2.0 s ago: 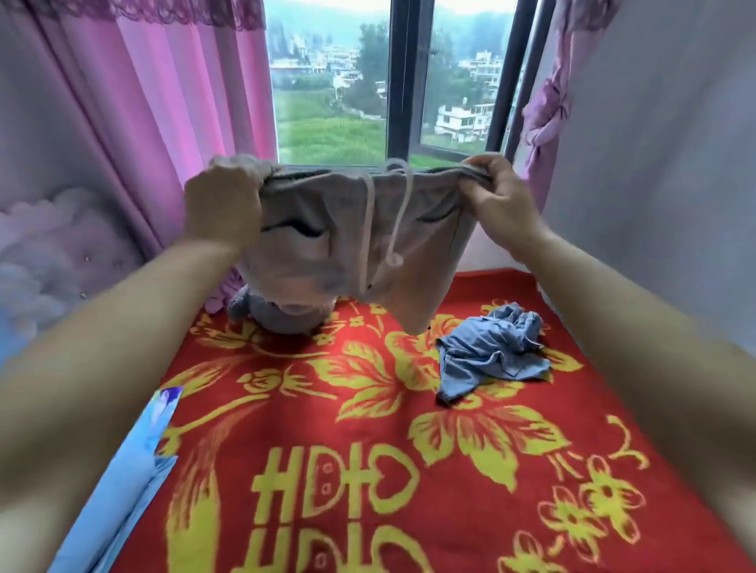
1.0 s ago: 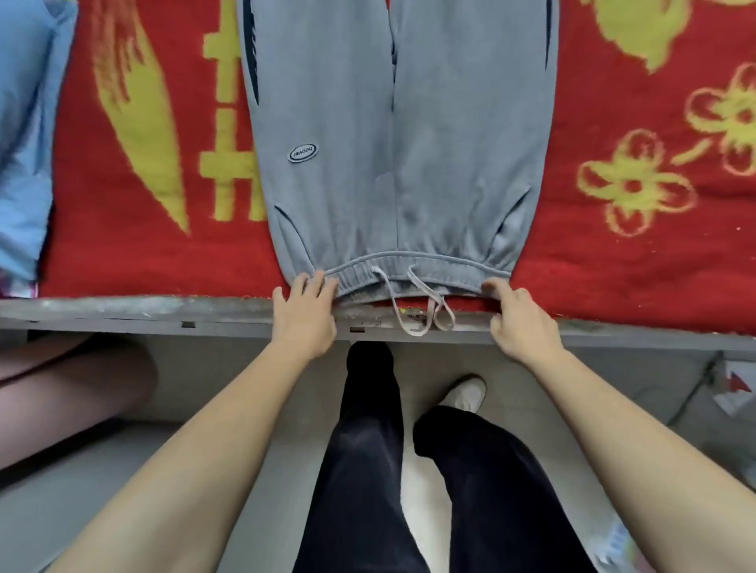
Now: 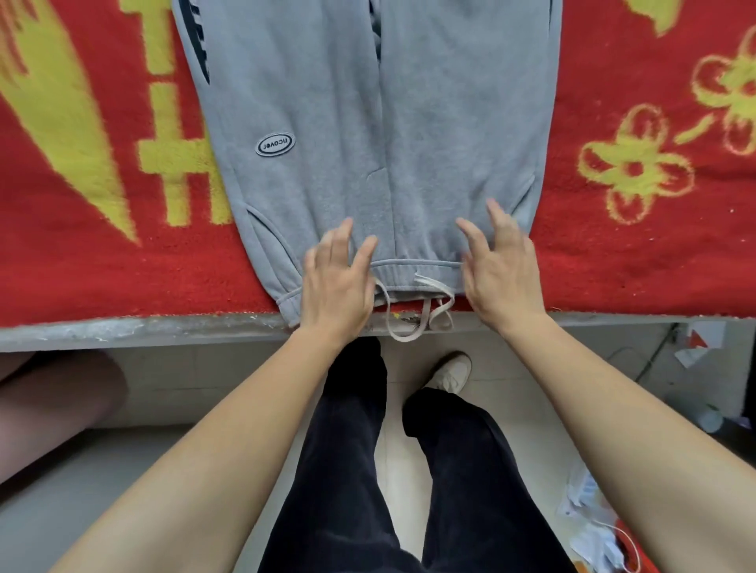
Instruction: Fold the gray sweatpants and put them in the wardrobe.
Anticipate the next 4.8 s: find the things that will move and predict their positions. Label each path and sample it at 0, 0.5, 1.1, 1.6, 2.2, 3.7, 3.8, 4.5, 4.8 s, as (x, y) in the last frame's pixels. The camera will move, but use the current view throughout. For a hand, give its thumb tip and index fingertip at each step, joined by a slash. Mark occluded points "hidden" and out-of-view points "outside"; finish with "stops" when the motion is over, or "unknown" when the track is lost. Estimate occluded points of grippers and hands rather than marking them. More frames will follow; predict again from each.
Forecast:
gray sweatpants: (380, 148) (380, 148) (380, 148) (371, 134) (325, 139) (341, 173) (329, 155) stops
left hand: (363, 273)/(363, 247) (405, 234)/(400, 194) (511, 214)/(481, 208) (510, 203)/(495, 205) (255, 269)/(250, 255) (268, 206)/(245, 160) (273, 171)/(260, 119) (276, 131)/(242, 91) (277, 126)/(243, 92)
right hand: (470, 255)/(470, 228) (501, 173)/(507, 137) (555, 98)/(570, 76) (529, 69)/(526, 68) (202, 96)/(203, 88) (346, 158)/(350, 96) (339, 130)/(334, 66) (333, 123)/(343, 69) (333, 120)/(343, 68)

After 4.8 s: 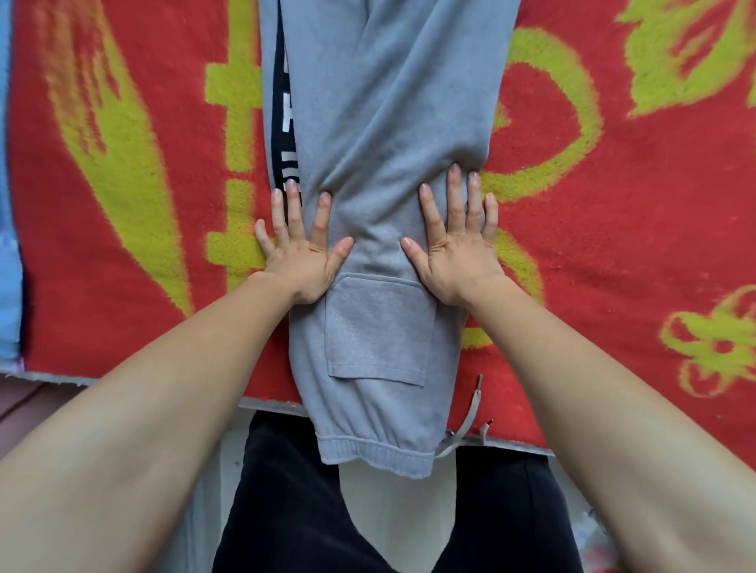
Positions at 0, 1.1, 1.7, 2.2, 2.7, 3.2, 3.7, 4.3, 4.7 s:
gray sweatpants: (380, 201) (393, 187) (391, 180) (424, 158) (426, 152) (433, 138) (436, 147) (408, 136) (416, 142)
left hand: (349, 238)/(319, 191) (250, 114)/(246, 115) (313, 84)/(294, 20) outside outside outside outside outside outside
right hand: (407, 239)/(429, 185) (358, 228)/(370, 227) (389, 86)/(394, 76) outside outside outside outside outside outside

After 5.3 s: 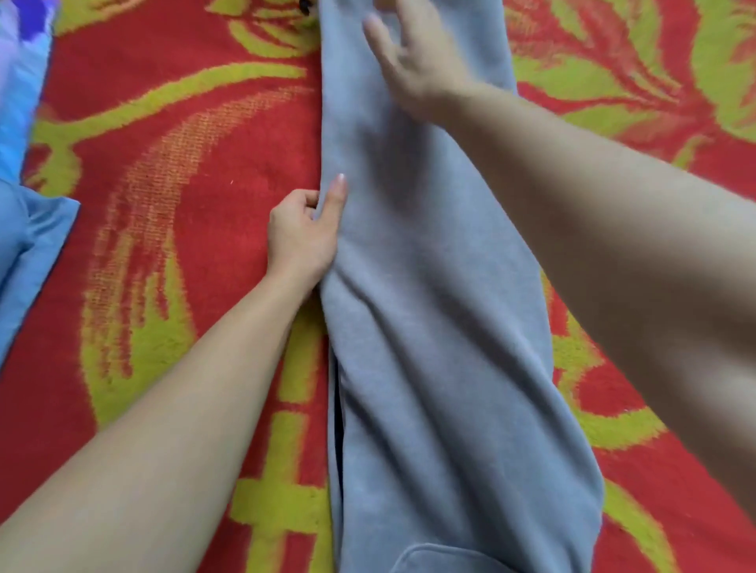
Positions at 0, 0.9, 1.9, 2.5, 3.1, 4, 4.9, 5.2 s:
gray sweatpants: (443, 289) (433, 352) (406, 397) (406, 397) (423, 461) outside (454, 512) (455, 519)
left hand: (343, 176)/(336, 216) (300, 205)/(316, 245) outside outside outside outside outside outside
right hand: (361, 20)/(372, 19) (463, 296)/(479, 240) outside outside outside outside outside outside

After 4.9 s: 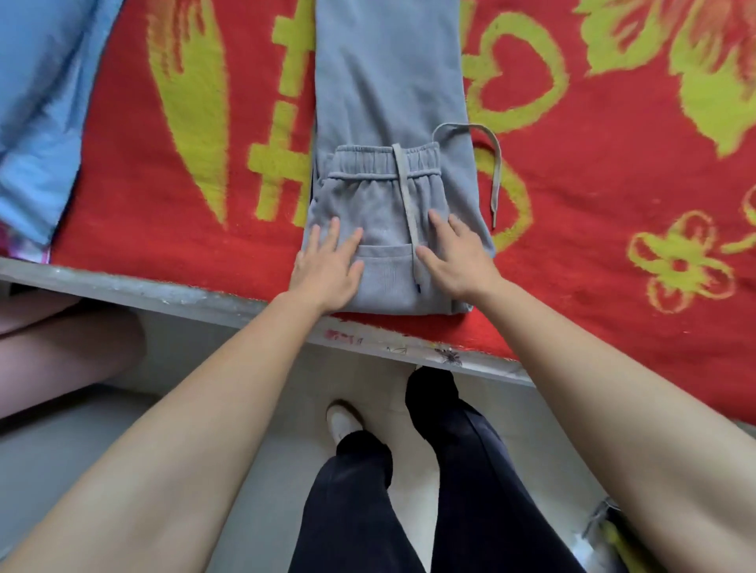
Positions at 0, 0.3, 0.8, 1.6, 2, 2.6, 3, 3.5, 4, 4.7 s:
gray sweatpants: (390, 171) (391, 181) (391, 181) (380, 247) (390, 200) (394, 161) (389, 165) (386, 135) (386, 116) (382, 121)
left hand: (357, 258)/(355, 225) (367, 255)/(363, 227) (338, 319)/(356, 259) (315, 418)/(333, 378) (308, 307)/(310, 275) (320, 117)/(283, 89) (339, 152)/(310, 158) (312, 86)/(283, 97) (326, 86)/(310, 118) (344, 98)/(342, 118)
right hand: (421, 245)/(437, 211) (417, 254)/(430, 215) (437, 305)/(425, 255) (444, 407)/(437, 389) (470, 291)/(459, 275) (465, 117)/(491, 94) (443, 156)/(470, 166) (447, 94)/(468, 93) (441, 108)/(500, 95) (403, 108)/(429, 120)

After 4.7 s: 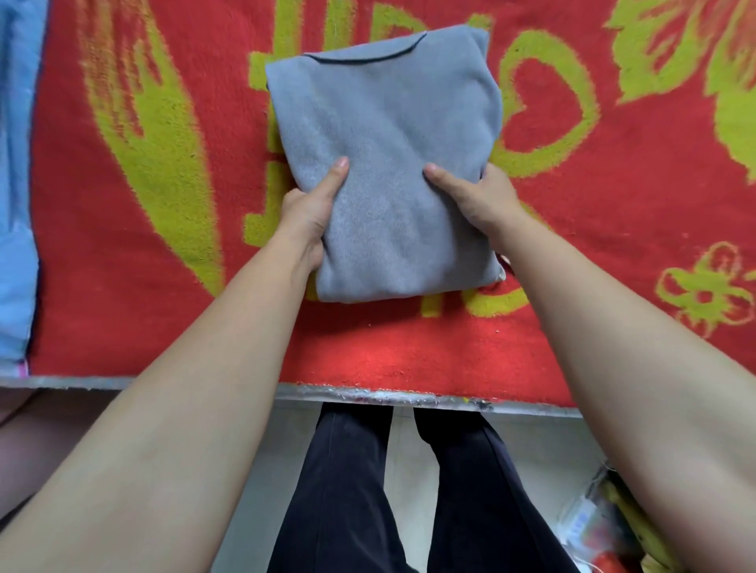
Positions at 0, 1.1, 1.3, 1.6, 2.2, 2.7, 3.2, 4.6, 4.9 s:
gray sweatpants: (390, 165) (400, 248) (393, 247) (380, 248) hidden hidden hidden hidden hidden
left hand: (354, 166)/(349, 180) (408, 205)/(371, 150) (392, 208)/(364, 188) (326, 224)/(313, 210) unknown
right hand: (424, 170)/(447, 168) (429, 308)/(433, 321) (444, 305)/(449, 311) (476, 256)/(491, 249) unknown

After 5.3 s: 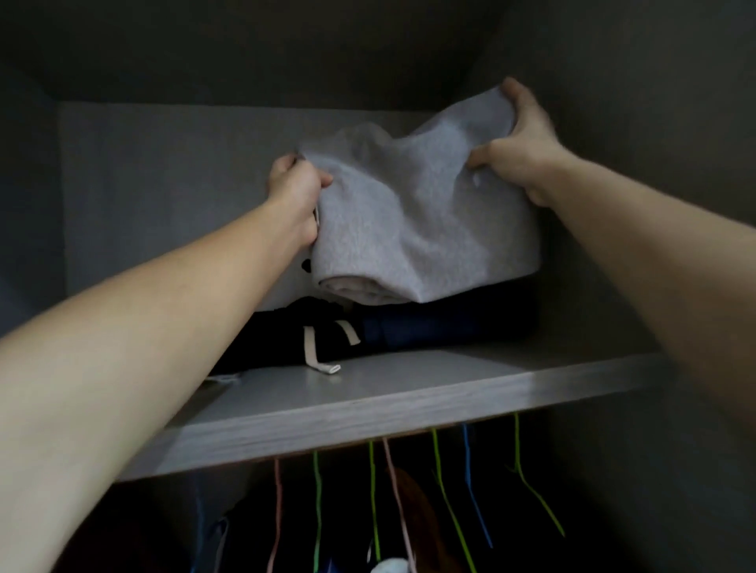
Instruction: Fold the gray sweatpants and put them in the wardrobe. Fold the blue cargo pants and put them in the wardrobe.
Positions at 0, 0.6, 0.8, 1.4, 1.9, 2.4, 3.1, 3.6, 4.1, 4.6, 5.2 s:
gray sweatpants: (423, 207) (417, 279) (412, 286) (416, 292) (416, 292) (416, 292) hidden hidden hidden hidden hidden
left hand: (325, 190)/(319, 164) (356, 273)/(360, 286) (354, 288)/(362, 297) (349, 233)/(344, 199) (305, 310)/(281, 237) outside/(625, 419) unknown
right hand: (467, 159)/(512, 79) (446, 226)/(459, 220) (429, 261)/(450, 260) (447, 234)/(458, 216) (506, 287)/(525, 213) outside unknown

